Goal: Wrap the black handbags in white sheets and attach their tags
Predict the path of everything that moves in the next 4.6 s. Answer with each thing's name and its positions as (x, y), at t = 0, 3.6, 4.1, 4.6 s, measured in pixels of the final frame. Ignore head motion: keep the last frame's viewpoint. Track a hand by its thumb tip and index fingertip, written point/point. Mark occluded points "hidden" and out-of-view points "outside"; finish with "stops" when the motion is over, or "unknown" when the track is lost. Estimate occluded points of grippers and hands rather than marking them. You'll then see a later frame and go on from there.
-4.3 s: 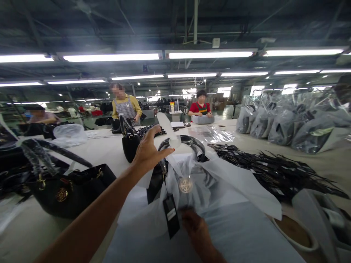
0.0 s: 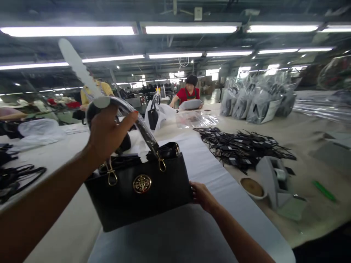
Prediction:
black handbag with gold emblem: (140, 188) hidden hidden (169, 172)
white wrapping sheet: (189, 219) (150, 155) (127, 146) (121, 158)
right hand: (189, 182)/(186, 186) (164, 134)/(168, 135) (167, 122)/(170, 121) (173, 132)/(171, 128)

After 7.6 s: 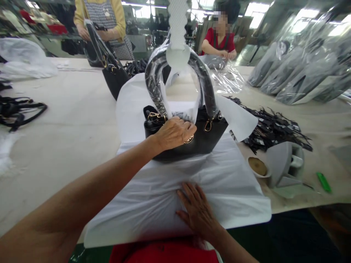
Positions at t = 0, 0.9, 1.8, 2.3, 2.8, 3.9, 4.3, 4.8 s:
black handbag with gold emblem: (186, 137) (187, 136) (185, 123) (181, 121) (176, 126) (180, 127) (183, 126) (179, 128)
white wrapping sheet: (178, 179) (183, 180) (173, 144) (186, 136) (179, 122) (187, 124) (193, 126) (195, 131)
left hand: (189, 128)/(190, 128) (187, 129)/(189, 130) (192, 101)/(193, 106) (187, 126)/(191, 129) (196, 134)/(194, 119) (187, 139)/(193, 132) (185, 135)/(192, 128) (187, 136)/(190, 130)
right hand: (178, 210)/(177, 192) (186, 237)/(175, 210) (206, 118)/(197, 120) (192, 107)/(185, 109) (189, 104)/(188, 109) (188, 130)/(184, 133) (188, 137)/(181, 134) (289, 165)/(285, 159)

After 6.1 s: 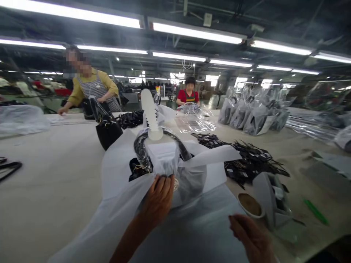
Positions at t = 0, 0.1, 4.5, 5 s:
white wrapping sheet: (175, 179) (175, 178) (165, 179) (165, 179)
right hand: (236, 222)/(233, 222) (198, 205)/(198, 212) (232, 158)/(230, 160) (237, 159)/(237, 161)

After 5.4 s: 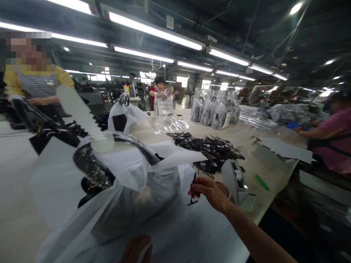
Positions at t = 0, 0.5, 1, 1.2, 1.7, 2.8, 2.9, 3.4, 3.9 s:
black hang tag with string: (192, 194) outside outside (158, 262) (147, 248) (122, 187) (124, 185) (120, 182) (113, 186)
right hand: (191, 186)/(191, 190) (152, 249)/(156, 256) (161, 248)/(160, 254) (161, 240)/(160, 244) (148, 243)/(155, 251) (121, 180)/(123, 183) (124, 178)/(125, 181) (122, 176)/(124, 182) (112, 183)/(116, 184)

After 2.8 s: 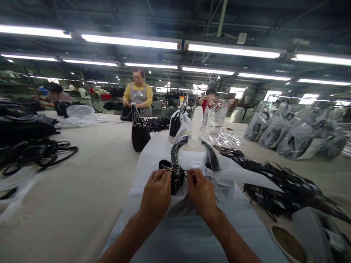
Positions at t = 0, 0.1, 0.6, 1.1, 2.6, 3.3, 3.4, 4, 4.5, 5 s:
black hang tag with string: (189, 178) (190, 177) (187, 173) (182, 174) (183, 196) (179, 191) (178, 191) (180, 189) (180, 188) (182, 186)
left hand: (169, 177)/(174, 177) (167, 171)/(173, 170) (179, 167)/(181, 170) (173, 170)/(173, 173) (172, 200)/(167, 207) (167, 209)/(166, 206) (167, 210)/(164, 206) (170, 195)/(162, 199) (171, 193)/(161, 197) (172, 182)/(163, 191)
right hand: (189, 172)/(187, 175) (191, 171)/(189, 175) (189, 169)/(187, 175) (182, 171)/(182, 173) (185, 199)/(184, 192) (179, 195)/(178, 190) (178, 193)/(177, 187) stops

